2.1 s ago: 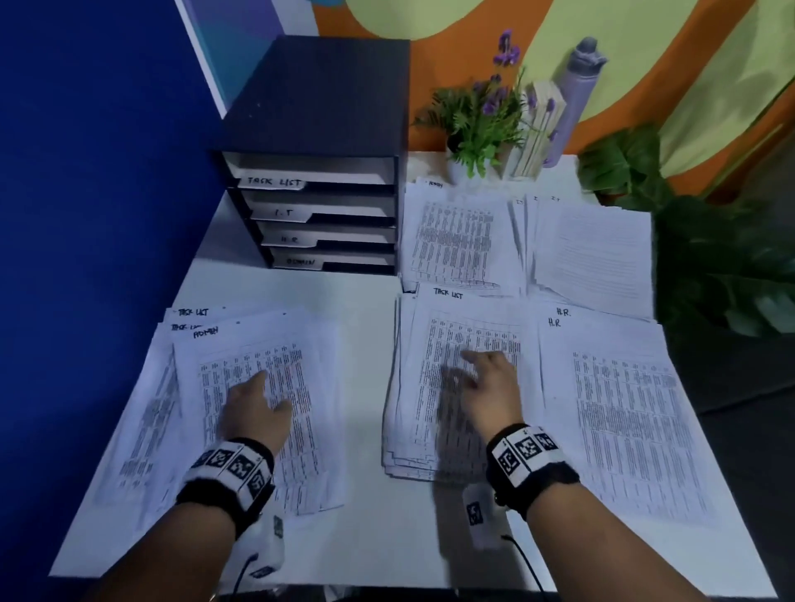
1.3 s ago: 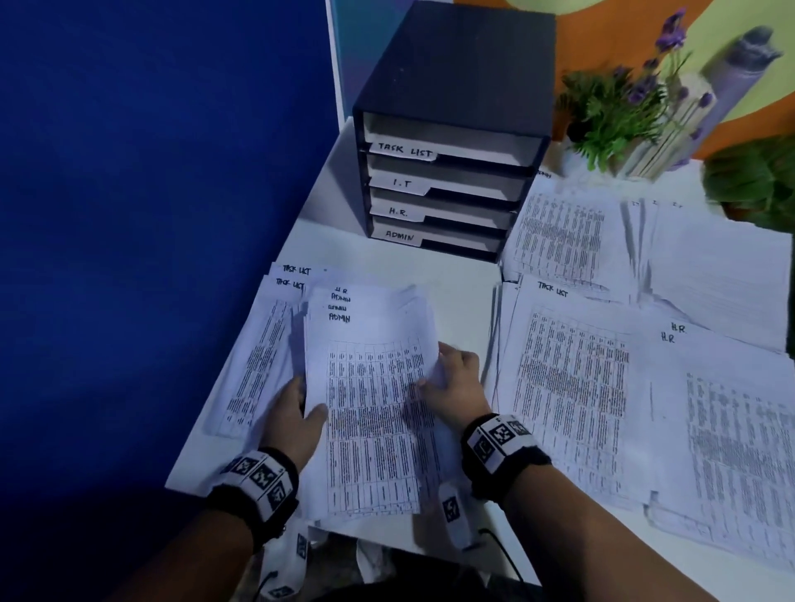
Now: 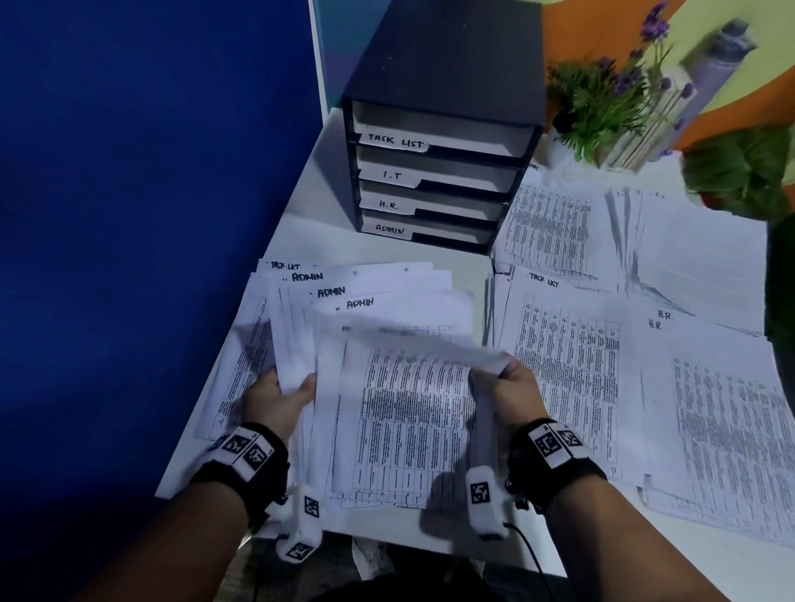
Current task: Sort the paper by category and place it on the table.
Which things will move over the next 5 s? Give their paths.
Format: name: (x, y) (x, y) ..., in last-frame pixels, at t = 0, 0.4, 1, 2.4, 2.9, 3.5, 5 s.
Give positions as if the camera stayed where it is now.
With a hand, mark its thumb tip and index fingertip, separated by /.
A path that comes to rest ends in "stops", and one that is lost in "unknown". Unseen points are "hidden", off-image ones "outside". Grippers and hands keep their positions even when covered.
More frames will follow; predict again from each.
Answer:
bunch of printed sheets labeled ADMIN: (404, 410) (403, 402) (400, 407) (426, 266) (633, 251) (570, 224) (570, 224)
bunch of printed sheets labeled ADMIN: hidden hidden hidden (363, 376) (363, 376) (363, 376) (412, 372)
left hand: (314, 377)/(306, 371) (300, 360)/(306, 373) (312, 376)/(311, 372) (361, 287)/(357, 281) (370, 341)/(348, 315) (329, 370)/(297, 343) (328, 373)/(313, 365)
right hand: (473, 378)/(467, 363) (474, 374)/(475, 368) (469, 375)/(466, 366) (507, 332)/(505, 322) (662, 347)/(675, 337) (540, 301)/(538, 288) (479, 374)/(491, 375)

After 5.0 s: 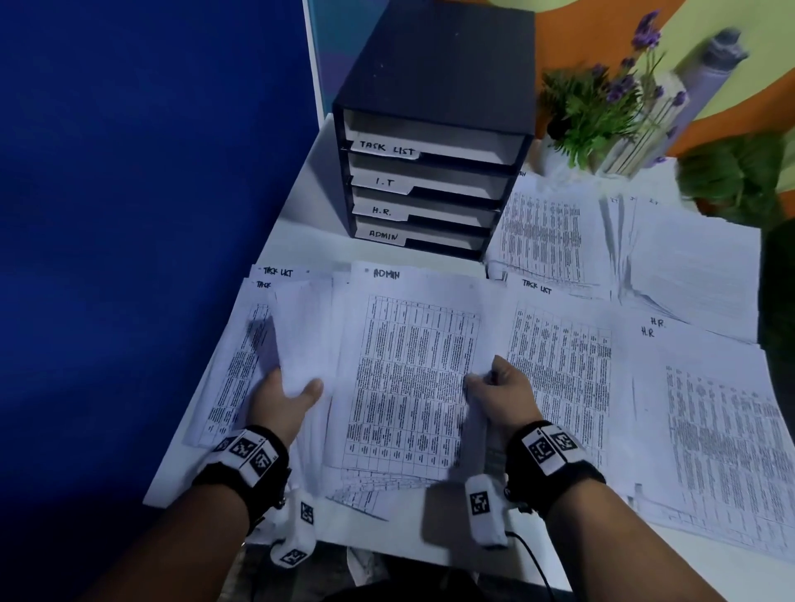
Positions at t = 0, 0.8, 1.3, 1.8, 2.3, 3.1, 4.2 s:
bunch of printed sheets labeled ADMIN: (404, 379) (405, 385) (405, 388) (411, 392) (410, 380) (429, 267) (604, 260)
left hand: (318, 380)/(303, 372) (304, 370)/(304, 365) (298, 358)/(299, 359) (300, 352)/(311, 357) (304, 361)/(316, 356) (353, 294)/(336, 260) (368, 349)/(352, 328)
right hand: (470, 382)/(481, 383) (476, 389)/(474, 375) (478, 387)/(482, 385) (480, 387)/(482, 371) (483, 375)/(489, 369) (490, 309)/(521, 270) (652, 336)/(655, 325)

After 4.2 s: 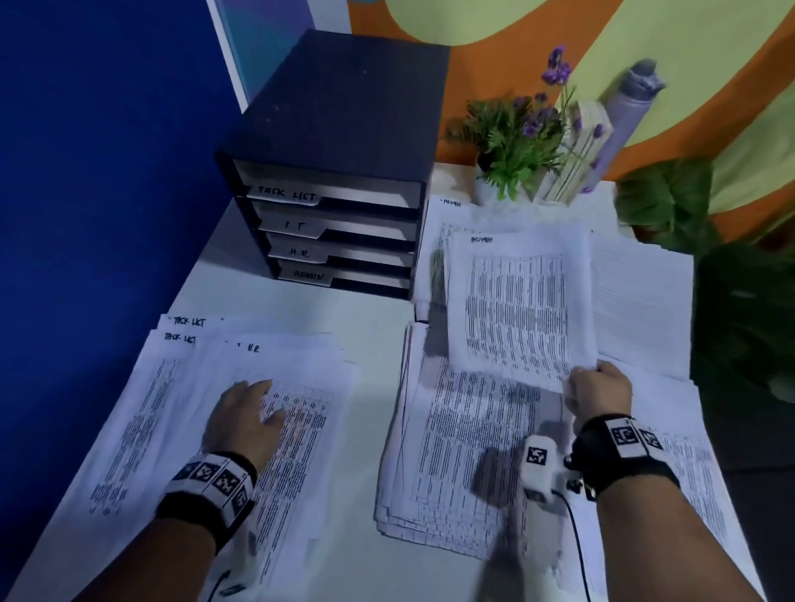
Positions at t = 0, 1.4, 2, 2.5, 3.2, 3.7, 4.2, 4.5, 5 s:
bunch of printed sheets labeled ADMIN: (518, 307) (478, 268) stops
bunch of printed sheets labeled H.R.: (280, 441) (291, 459) (302, 471) (301, 456) (309, 459) (320, 467) (318, 475) (301, 491) (299, 490)
left hand: (279, 408)/(265, 383) (207, 458)/(214, 452) (210, 458)/(211, 448) (215, 458)/(207, 444) (201, 439)/(207, 426) (228, 464)/(195, 426) (198, 462)/(170, 432) (192, 453)/(191, 439) (183, 438)/(188, 443)
right hand: (578, 381)/(578, 371) (352, 431)/(349, 432) (375, 443)/(367, 457) (378, 447)/(382, 437) (374, 440)/(372, 428) (388, 438)/(395, 437) (390, 450)/(391, 443) (371, 455)/(362, 433) (373, 452)/(372, 424)

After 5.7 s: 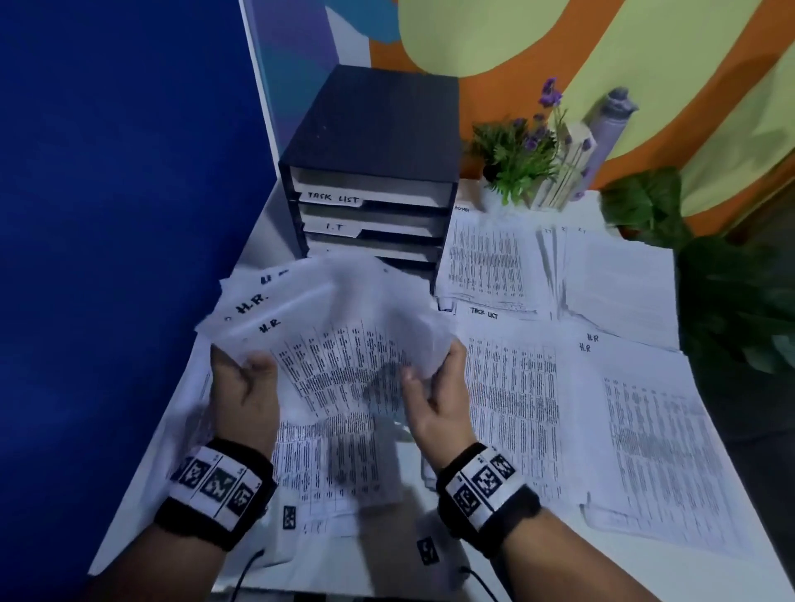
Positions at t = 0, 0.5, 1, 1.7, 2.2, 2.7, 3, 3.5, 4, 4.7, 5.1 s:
bunch of printed sheets labeled H.R.: (335, 348) (398, 339) (617, 393) (651, 424) stops
bunch of printed sheets labeled H.R.: (329, 465) (329, 465) (329, 465) (329, 465) (329, 465) (342, 446) (349, 424) (355, 436) (345, 423) (369, 430) (366, 408)
left hand: (259, 338)/(241, 314) (340, 354)/(337, 332) (490, 420)/(498, 389) (513, 476)/(508, 418) (331, 416)/(294, 391) (307, 471)/(264, 433) (290, 438)/(277, 439) (263, 438)/(260, 429) (262, 418)/(264, 424) (294, 437)/(263, 401) (297, 424)/(302, 424)
right hand: (403, 369)/(423, 332) (469, 351)/(474, 343) (695, 415)/(688, 397) (614, 444)/(598, 402) (474, 420)/(467, 422) (390, 427)/(400, 421) (407, 413)/(405, 411) (416, 410)/(415, 416) (403, 401)/(408, 391) (434, 408)/(433, 408) (425, 402)/(429, 384)

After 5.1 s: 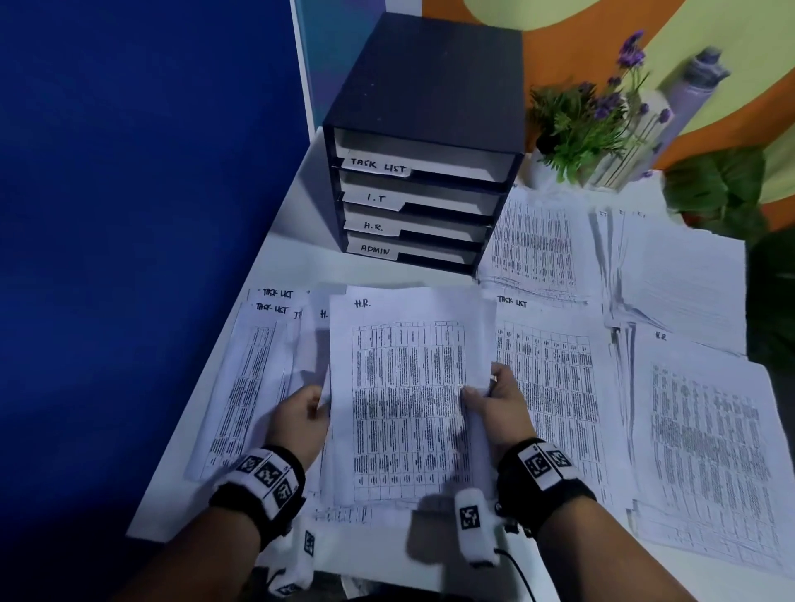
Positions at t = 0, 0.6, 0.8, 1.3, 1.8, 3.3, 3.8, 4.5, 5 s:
bunch of printed sheets labeled H.R.: (407, 397) (399, 436) (394, 443) (386, 430) (385, 428) (386, 331) (610, 385) (705, 434) (705, 434)
left hand: (332, 406)/(337, 406) (328, 424)/(288, 381) (315, 412)/(300, 395) (312, 404)/(301, 387) (283, 391)/(282, 386) (333, 327)/(328, 314) (504, 389)/(509, 368) (495, 406)/(490, 376) (321, 421)/(288, 399)
right hand: (466, 393)/(472, 375) (462, 399)/(459, 391) (461, 412)/(457, 407) (450, 398)/(446, 394) (448, 400)/(431, 385) (467, 355)/(476, 325) (697, 415)/(690, 384) (693, 413)/(681, 372) (453, 409)/(443, 401)

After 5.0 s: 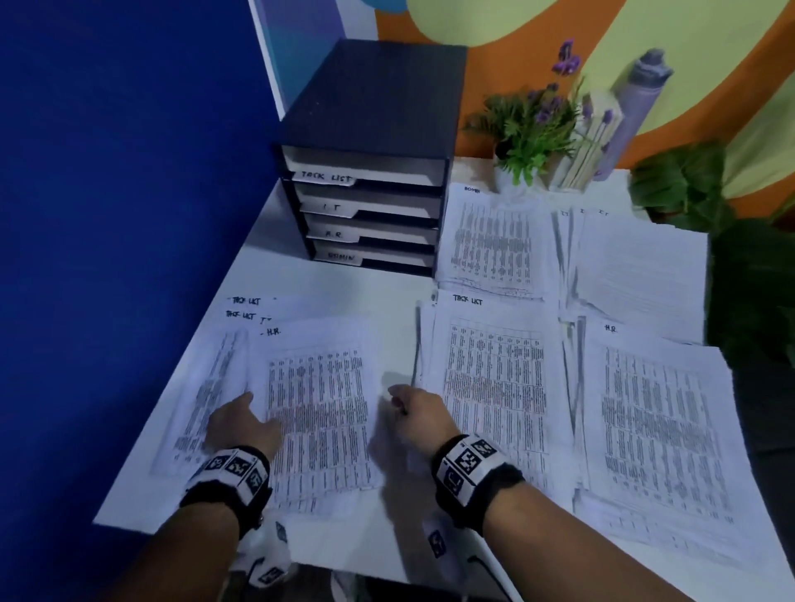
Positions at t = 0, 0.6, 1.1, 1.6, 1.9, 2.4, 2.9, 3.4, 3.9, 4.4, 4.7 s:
bunch of printed sheets labeled H.R.: (316, 412) (324, 410) (331, 414) (335, 448) (345, 431) (319, 446) (320, 438) (339, 457) (347, 447) (392, 411) (483, 377)
bunch of text sheets labeled I.T.: hidden hidden hidden hidden hidden hidden (265, 394) (265, 394) (265, 394) (279, 401) (326, 357)
left hand: (278, 417)/(250, 397) (269, 411)/(258, 404) (262, 392)/(268, 402) (268, 430)/(226, 390) (249, 416)/(244, 409) (218, 413)/(222, 407) (246, 429)/(250, 414) (275, 442)/(237, 404) (276, 441)/(237, 393) (249, 396)/(250, 386) (275, 361)/(272, 355)
right hand: (394, 401)/(389, 394) (383, 392)/(399, 384) (388, 395)/(387, 396) (399, 422)/(395, 411) (407, 423)/(406, 407) (380, 420)/(369, 408) (383, 407)/(371, 398) (418, 423)/(407, 424) (423, 425)/(412, 416) (469, 395)/(467, 392) (553, 370)/(562, 352)

